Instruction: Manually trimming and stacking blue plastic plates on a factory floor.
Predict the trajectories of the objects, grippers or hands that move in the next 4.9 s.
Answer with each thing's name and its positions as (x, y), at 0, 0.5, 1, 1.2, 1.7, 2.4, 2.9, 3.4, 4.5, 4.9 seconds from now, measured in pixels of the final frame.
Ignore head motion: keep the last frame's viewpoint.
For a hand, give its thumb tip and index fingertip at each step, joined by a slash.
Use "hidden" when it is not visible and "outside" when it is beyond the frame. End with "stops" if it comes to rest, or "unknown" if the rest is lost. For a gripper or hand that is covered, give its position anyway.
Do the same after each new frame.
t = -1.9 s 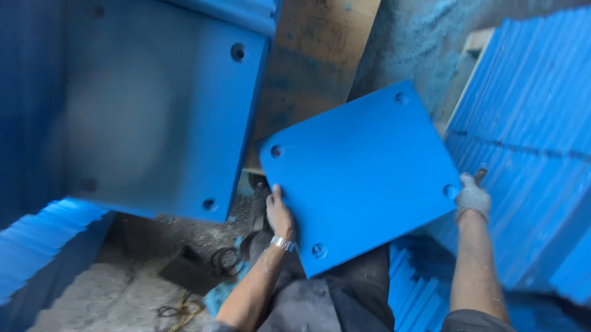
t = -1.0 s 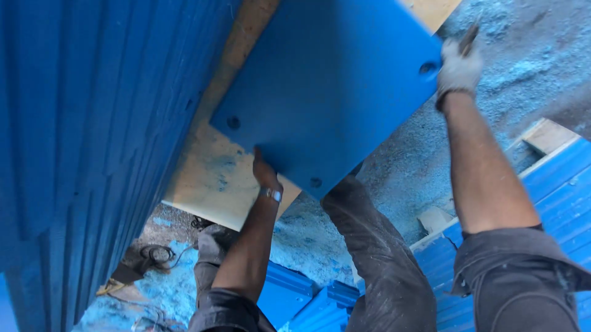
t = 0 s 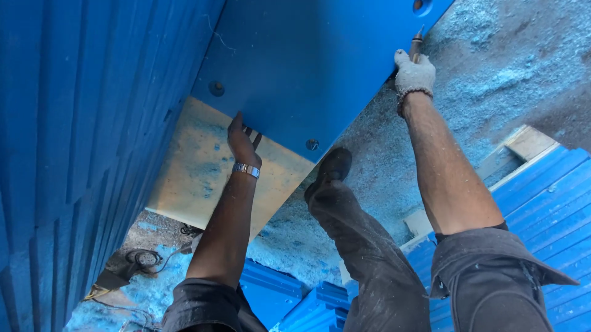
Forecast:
blue plastic plate with corner holes: (314, 46) (299, 56) (299, 56) (299, 56) (299, 56) hidden hidden hidden hidden hidden
small hand deburring tool: (416, 48) (353, 121) (296, 198) (237, 240) outside outside outside outside outside outside
left hand: (237, 117)/(236, 114) (247, 136)/(248, 132) (221, 239)/(226, 234) (159, 288)/(168, 276) outside outside outside outside outside outside
right hand: (398, 52)/(404, 57) (342, 127)/(349, 130) (284, 206)/(301, 196) (227, 253)/(244, 244) outside outside outside outside outside outside

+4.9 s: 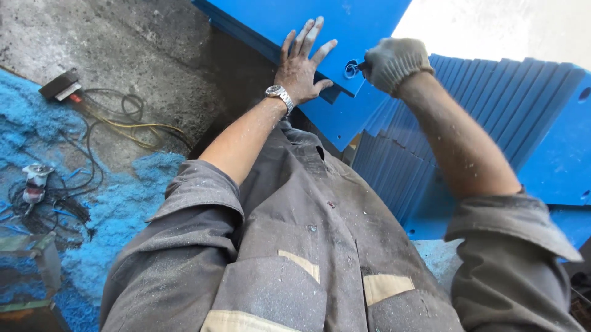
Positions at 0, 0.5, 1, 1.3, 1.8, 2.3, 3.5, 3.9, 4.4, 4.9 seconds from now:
blue plastic plate with corner holes: (319, 20) (316, 22) (316, 20) (303, 15) (289, 15) (292, 27) (294, 35) stops
small hand deburring tool: (362, 66) (353, 58) (363, 80) (407, 57) (413, 84) (390, 72) (369, 63) (381, 53) (382, 59) (382, 65)
left hand: (332, 85)/(335, 42) (332, 84)/(337, 42) (333, 82)/(337, 41) (341, 93)/(347, 66) (328, 134)/(322, 107) (268, 115)/(270, 99) (336, 92)/(349, 41) (336, 91)/(348, 41) (334, 91)/(348, 42) (324, 93)/(341, 51)
right hand: (367, 67)/(377, 71) (362, 55)/(371, 49) (360, 78)/(377, 82) (407, 56)/(398, 71) (420, 85)/(413, 89) (396, 70)/(406, 78) (364, 67)/(375, 77) (381, 52)/(395, 56) (363, 72)/(371, 71) (384, 70)/(397, 81)

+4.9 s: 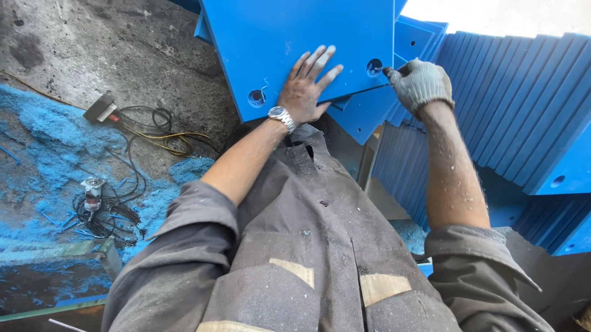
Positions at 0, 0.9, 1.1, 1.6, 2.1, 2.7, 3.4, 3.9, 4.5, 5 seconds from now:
blue plastic plate with corner holes: (297, 37) (283, 16) (285, 11) (281, 4) (281, 1) (285, 4) (291, 2) (282, 16) stops
small hand deburring tool: (387, 71) (292, 113) (396, 47) (412, 26) (426, 6) (411, 9) (376, 65) (370, 78) (393, 43) (408, 59)
left hand: (330, 104)/(341, 64) (206, 12)/outside (315, 78)/(308, 42) (328, 95)/(332, 49) (328, 98)/(331, 52) (330, 99)/(335, 54) (263, 122)/(269, 86) (253, 45)/(238, 17) (321, 48)/(319, 12) (322, 49)/(319, 12)
right hand: (388, 77)/(404, 85) (296, 131)/(287, 109) (394, 56)/(394, 49) (411, 11)/(416, 11) (426, 4)/(437, 3) outside/(432, 11) (380, 76)/(386, 62) (369, 90)/(366, 78) (399, 40)/(409, 38) (409, 64)/(415, 66)

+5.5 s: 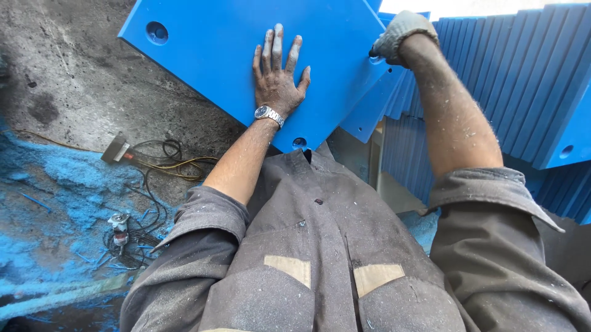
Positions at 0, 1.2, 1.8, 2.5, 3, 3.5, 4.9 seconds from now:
blue plastic plate with corner holes: (263, 44) (265, 41) (262, 40) (280, 62) (283, 62) (292, 62) (283, 63)
small hand deburring tool: (373, 53) (391, 61) (395, 43) (375, 124) (378, 126) (385, 128) (367, 157)
left hand: (307, 67)/(299, 36) (306, 70)/(298, 38) (236, 102)/(192, 89) (246, 68)/(212, 45) outside outside outside
right hand: (373, 45)/(390, 48) (395, 57)/(413, 66) (378, 51)/(393, 42) (363, 125)/(376, 130) (362, 127)/(372, 131) (371, 128)/(378, 127) (381, 138)/(369, 143)

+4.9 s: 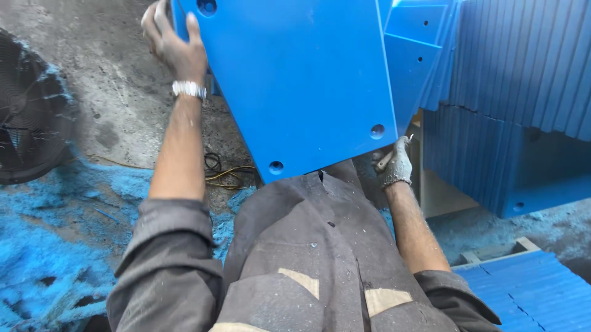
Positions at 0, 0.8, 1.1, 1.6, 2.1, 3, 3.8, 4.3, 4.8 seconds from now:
blue plastic plate with corner holes: (288, 69) (445, 150) (571, 268) outside (538, 306) (543, 195) (547, 185) (548, 183) (545, 191)
small hand deburring tool: (388, 155) (422, 194) (445, 249) (436, 290) (429, 320) (473, 225) (496, 208) (502, 204) (474, 215)
left hand: (191, 16)/(165, 3) (257, 23)/(259, 28) (500, 134)/(492, 132) (580, 281)/(558, 263) (523, 260)/(507, 239) (494, 167)/(482, 157) (495, 156)/(484, 149) (502, 151)/(491, 144) (492, 183)/(486, 185)
right hand: (401, 134)/(390, 140) (440, 179)/(425, 184) (457, 246)/(446, 240) (434, 330)/(430, 323) (438, 323)/(435, 313) (479, 226)/(477, 222) (502, 202)/(492, 201) (509, 199)/(498, 199) (483, 211)/(471, 210)

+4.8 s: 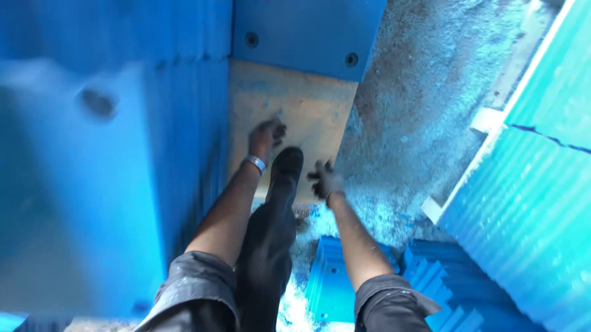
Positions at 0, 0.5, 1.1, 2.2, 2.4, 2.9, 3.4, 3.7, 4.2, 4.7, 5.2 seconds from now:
small hand deburring tool: (323, 172) outside outside outside outside outside outside outside outside outside outside
left hand: (274, 119)/(280, 125) outside outside outside outside outside outside outside outside outside outside
right hand: (319, 161)/(320, 162) (294, 331)/(297, 325) outside outside outside outside outside outside outside outside outside

